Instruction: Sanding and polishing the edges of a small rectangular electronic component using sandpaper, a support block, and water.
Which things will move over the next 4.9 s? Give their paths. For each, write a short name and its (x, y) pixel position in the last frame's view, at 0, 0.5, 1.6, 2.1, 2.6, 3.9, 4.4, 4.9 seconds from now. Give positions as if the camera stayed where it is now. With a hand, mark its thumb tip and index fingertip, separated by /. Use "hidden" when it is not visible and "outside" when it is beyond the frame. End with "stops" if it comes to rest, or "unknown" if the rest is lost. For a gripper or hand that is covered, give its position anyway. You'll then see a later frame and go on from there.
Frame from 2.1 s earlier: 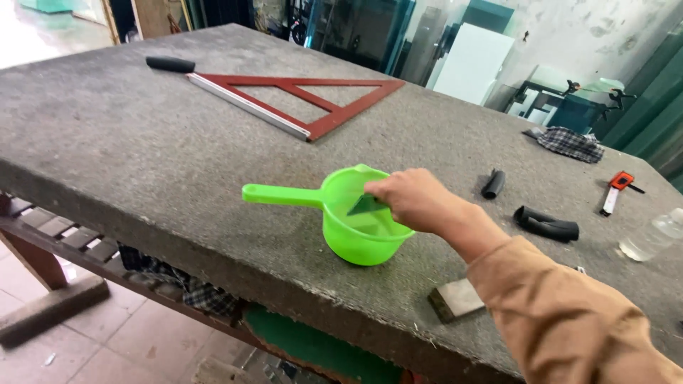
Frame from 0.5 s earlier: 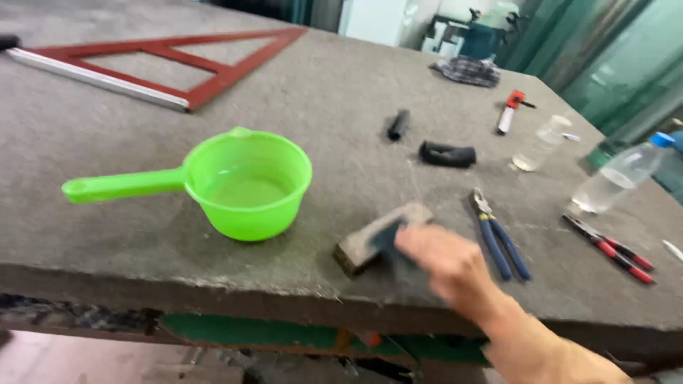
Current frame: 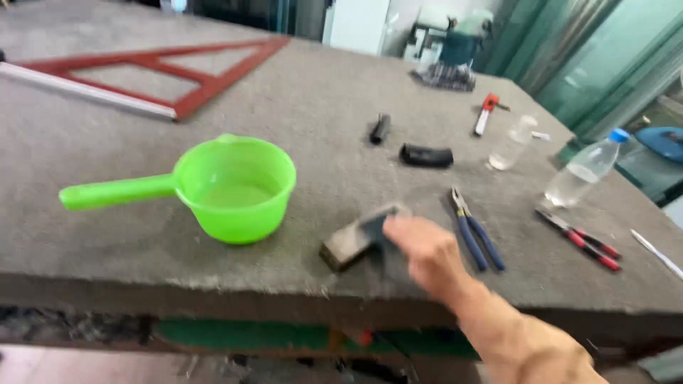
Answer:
small dark green glass square: (382, 228) (414, 314) (404, 236) (256, 189) (270, 157) (389, 252) (403, 233) (401, 241)
right hand: (412, 240)/(383, 228) (437, 345)/(414, 323) (417, 244)/(411, 231) (258, 184)/(253, 179) (279, 153)/(269, 147) (421, 268)/(394, 257) (433, 247)/(403, 232) (416, 264)/(402, 248)

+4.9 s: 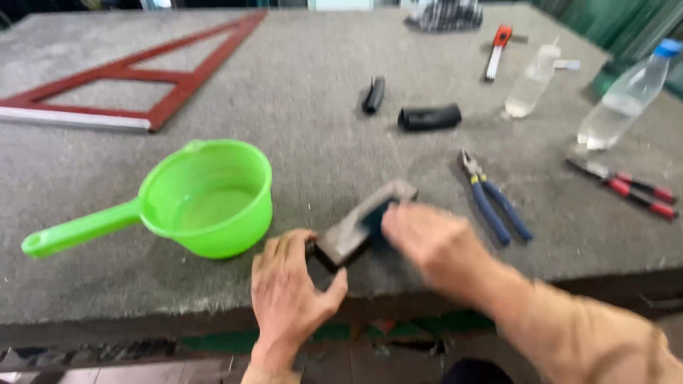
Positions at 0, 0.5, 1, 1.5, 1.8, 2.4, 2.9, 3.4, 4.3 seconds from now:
small dark green glass square: (382, 218) (365, 253) (378, 228) (385, 215) (374, 234) (383, 213) (416, 202) (388, 215) (375, 229)
right hand: (402, 240)/(385, 224) (392, 267)/(369, 255) (407, 235)/(382, 226) (408, 232)/(386, 215) (400, 254)/(374, 235) (419, 229)/(383, 211) (429, 219)/(427, 191) (389, 230)/(392, 197) (421, 235)/(374, 232)

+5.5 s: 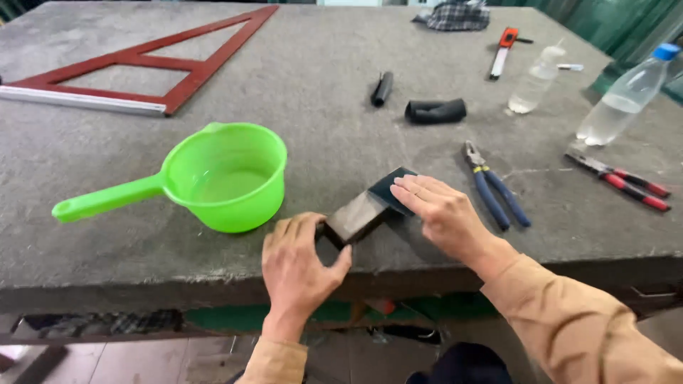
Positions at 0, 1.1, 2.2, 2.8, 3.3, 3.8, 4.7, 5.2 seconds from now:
small dark green glass square: (396, 190) (391, 201) (262, 165) (264, 170) (248, 136) (391, 168) (379, 214) (444, 175)
left hand: (346, 249)/(323, 222) (352, 250)/(326, 212) (328, 217)/(329, 219) unknown
right hand: (438, 209)/(394, 189) (439, 216)/(393, 200) (258, 153)/(253, 151) (254, 175)/(271, 162) (250, 132)/(260, 130) (396, 166)/(390, 153) (428, 221)/(388, 213) (454, 178)/(448, 172)

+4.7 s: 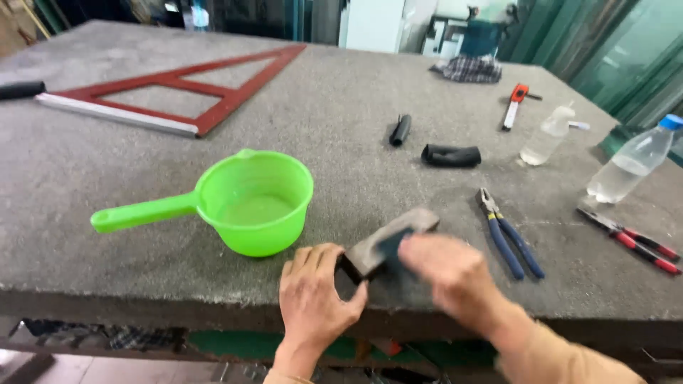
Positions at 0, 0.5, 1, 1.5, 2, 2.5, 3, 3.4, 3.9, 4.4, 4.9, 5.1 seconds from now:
small dark green glass square: (396, 249) (461, 217) (434, 224) (416, 237) (442, 232) (448, 229) (432, 238) (427, 253) (423, 252) (412, 240) (420, 243) (422, 248)
left hand: (367, 283)/(345, 255) (366, 283)/(344, 254) (367, 282)/(344, 252) (368, 283)/(346, 253) (366, 284)/(344, 253) (364, 282)/(343, 251) (375, 274)/(349, 234) (437, 251)/(400, 218) (403, 240)/(395, 225) (386, 223)/(390, 238) (397, 232)/(400, 237) (402, 235)/(403, 242)
right hand: (444, 260)/(405, 248) (471, 221)/(465, 214) (438, 228)/(435, 221) (422, 251)/(418, 236) (448, 235)/(445, 225) (445, 241)/(452, 225) (436, 250)/(437, 240) (432, 258)/(429, 246) (427, 257)/(426, 247) (434, 246)/(425, 243) (424, 281)/(447, 217) (434, 271)/(434, 232)

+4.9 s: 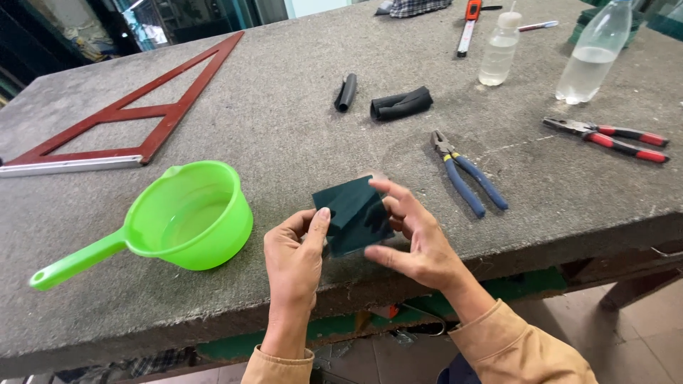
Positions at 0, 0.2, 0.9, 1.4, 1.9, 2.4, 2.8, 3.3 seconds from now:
small dark green glass square: (352, 214) (356, 219) (348, 187) (363, 182) (356, 185) (367, 183) (357, 220) (364, 229)
left hand: (327, 210)/(334, 214) (331, 212)/(337, 218) (329, 257)/(293, 225) (331, 254)/(299, 235) (331, 256)/(300, 236) (335, 255)/(302, 233) (330, 260)/(301, 234) (332, 259)/(302, 228)
right hand: (363, 252)/(371, 180) (377, 238)/(360, 200) (346, 186)/(342, 185) (356, 194)/(359, 193) (355, 198)/(357, 203) (367, 183)/(360, 185) (379, 218)/(343, 220) (401, 228)/(360, 211)

